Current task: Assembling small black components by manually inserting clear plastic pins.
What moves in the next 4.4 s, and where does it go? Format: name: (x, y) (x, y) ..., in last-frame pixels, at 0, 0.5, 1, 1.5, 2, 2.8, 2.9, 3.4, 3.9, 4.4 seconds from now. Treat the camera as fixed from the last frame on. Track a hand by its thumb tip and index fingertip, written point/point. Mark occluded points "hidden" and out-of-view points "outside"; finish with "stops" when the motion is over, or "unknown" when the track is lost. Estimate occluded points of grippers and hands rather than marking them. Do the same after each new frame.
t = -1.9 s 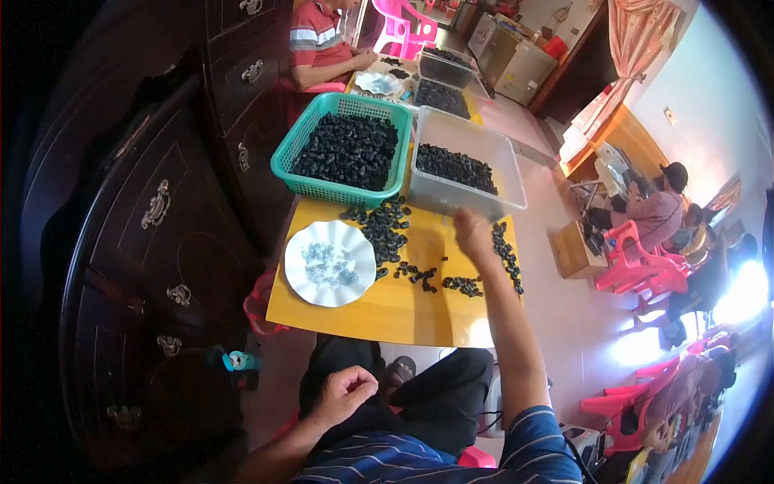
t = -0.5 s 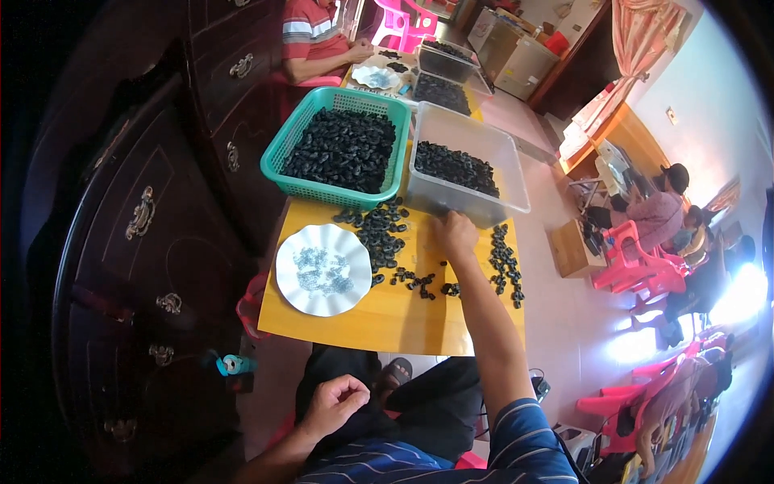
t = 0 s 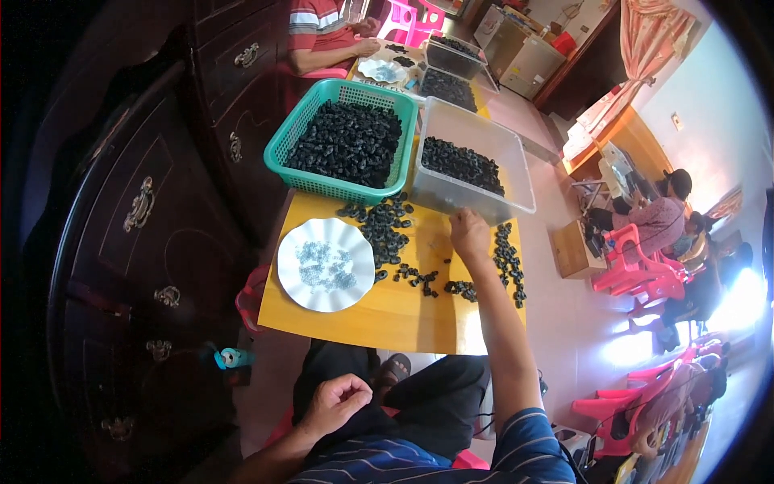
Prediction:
left hand: (369, 395)/(367, 396) (373, 396)/(373, 397) (374, 400)/(372, 400) (385, 402)/(382, 401) (379, 405)/(377, 404) (383, 406)/(380, 405) (386, 398)/(384, 396) (382, 392)/(381, 393) (428, 297)/(430, 291) (436, 263)/(438, 259)
right hand: (453, 218)/(458, 218) (490, 204)/(491, 202) (510, 289)/(509, 277) outside outside outside outside (400, 382)/(409, 381) (415, 380)/(423, 377) (425, 373)/(431, 371)

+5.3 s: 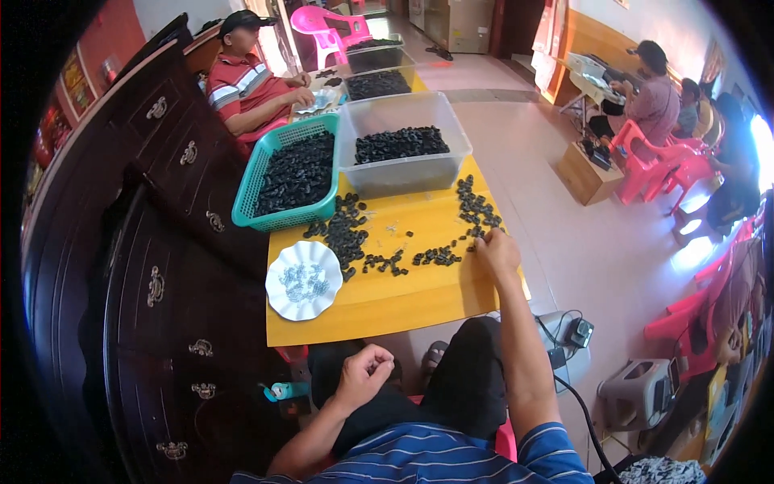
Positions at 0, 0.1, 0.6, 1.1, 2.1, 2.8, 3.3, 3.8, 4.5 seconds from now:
small black plastic housing: hidden hidden (480, 233) (412, 350) (423, 352) (429, 340) (428, 337) (435, 337) (418, 354)
tiny black plastic insert: (409, 234) (409, 234) (409, 234) (409, 234) (409, 234) (409, 234) hidden hidden (412, 352)
left hand: (391, 364)/(388, 361) (392, 367)/(390, 364) (399, 376)/(397, 372) (395, 346)/(397, 340) (416, 353)/(418, 347) (404, 248)/(404, 241) (404, 230)/(403, 226) (414, 312)/(413, 307) (407, 350)/(409, 346)
right hand: (478, 238)/(488, 241) (481, 238)/(490, 242) (483, 235)/(489, 233) (417, 351)/(416, 347) (427, 354)/(417, 347) (433, 343)/(426, 335) (431, 343)/(423, 335) (439, 341)/(432, 334) (423, 357)/(415, 348)

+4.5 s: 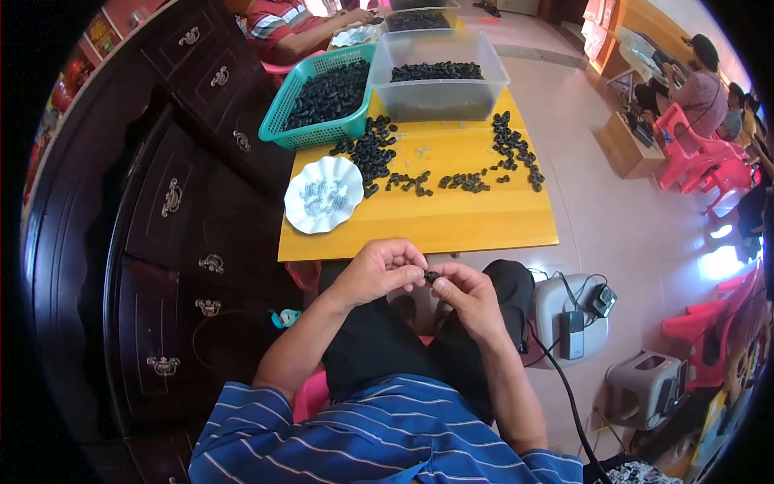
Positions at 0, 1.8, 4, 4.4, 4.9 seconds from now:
left hand: (420, 269)/(424, 266) (438, 283)/(440, 269) (304, 181)/(302, 171) (378, 202)/(374, 193) (380, 188)/(375, 186)
right hand: (436, 281)/(430, 271) (447, 274)/(441, 278) (427, 298)/(422, 289) stops

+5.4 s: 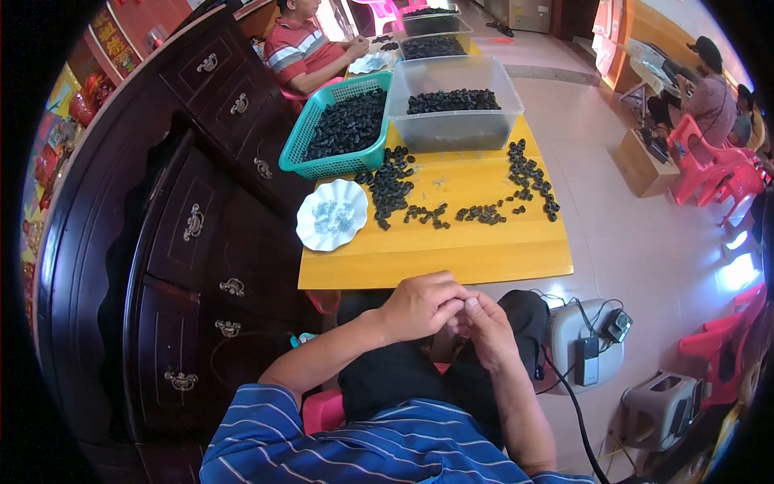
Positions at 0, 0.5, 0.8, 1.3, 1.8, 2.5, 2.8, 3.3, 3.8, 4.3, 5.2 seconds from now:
small black plastic cap: hidden hidden hidden hidden hidden hidden hidden hidden (438, 283) (451, 304) hidden
clear plastic pin: hidden hidden hidden (439, 230) (455, 300) hidden hidden hidden hidden hidden hidden
left hand: (461, 303)/(463, 296) (420, 199)/(422, 196) (423, 194)/(421, 195) (434, 237)/(434, 235) (450, 301)/(452, 297) (433, 284)/(435, 269) (386, 243)/(386, 225) (393, 238)/(393, 232) (434, 285)/(435, 280) (446, 304)/(448, 300) (452, 305)/(456, 281)

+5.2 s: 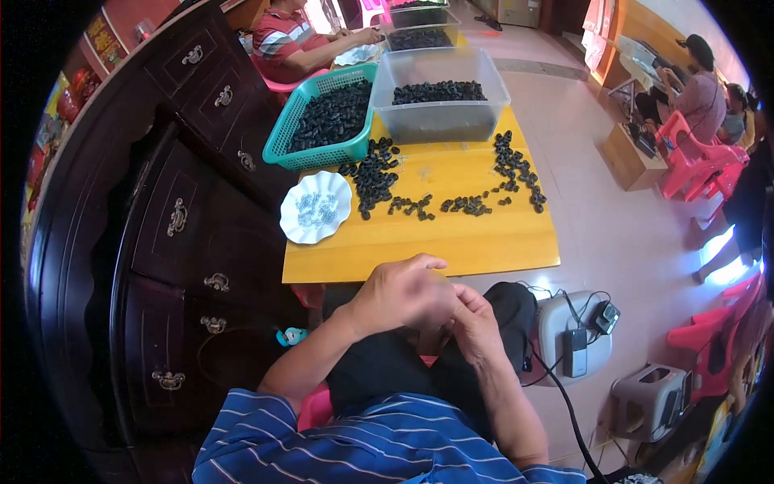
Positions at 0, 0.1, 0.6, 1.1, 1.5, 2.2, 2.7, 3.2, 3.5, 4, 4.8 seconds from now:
small black plastic housing: (445, 296) (446, 296) (448, 295) (442, 298) (425, 304) hidden hidden hidden hidden hidden hidden
left hand: (437, 296)/(441, 272) (441, 298)/(440, 266) (442, 300)/(448, 283) (438, 303)/(444, 290) (420, 307)/(422, 297) (421, 195)/(415, 192) (422, 193)/(420, 191) (417, 181)/(416, 179) (367, 192)/(371, 192) (368, 228)/(367, 227) (375, 271)/(380, 264)
right hand: (447, 296)/(439, 292) (455, 292)/(446, 288) (456, 293)/(449, 291) (450, 296)/(446, 294) (432, 306)/(425, 301) (422, 314)/(417, 306) (422, 312)/(417, 306) (421, 313)/(417, 306) (424, 312)/(421, 304) (430, 311)/(426, 304) outside

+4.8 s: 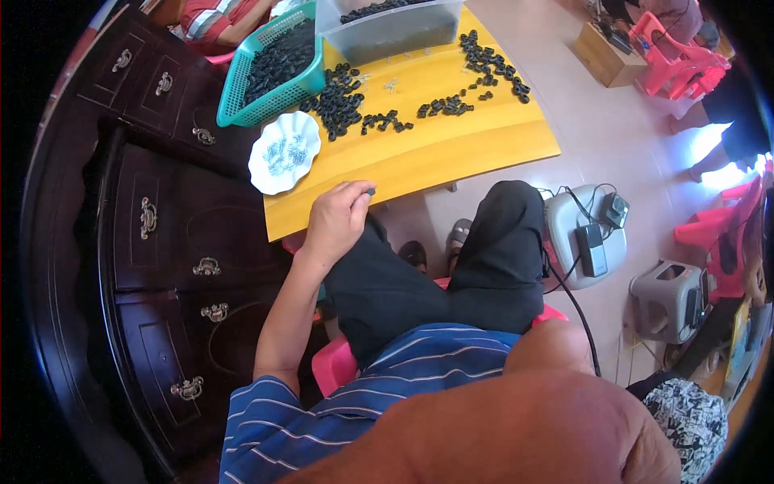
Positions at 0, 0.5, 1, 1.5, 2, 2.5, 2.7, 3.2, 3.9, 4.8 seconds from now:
small black plastic housing: hidden hidden hidden hidden hidden (437, 241) (434, 250) (425, 273) (419, 297) (407, 303)
small black plastic cap: (370, 191) (385, 202) (401, 215) (420, 230) (418, 235) (415, 241) (412, 251) (414, 273) hidden hidden
left hand: (366, 196)/(370, 188) (389, 218)/(397, 206) (406, 229)/(412, 216) (414, 238)/(420, 224) (429, 248)/(436, 229) (423, 246)/(424, 227) (425, 256)/(422, 238) (423, 285)/(423, 265) (415, 309)/(405, 299) (384, 302)/(385, 303)

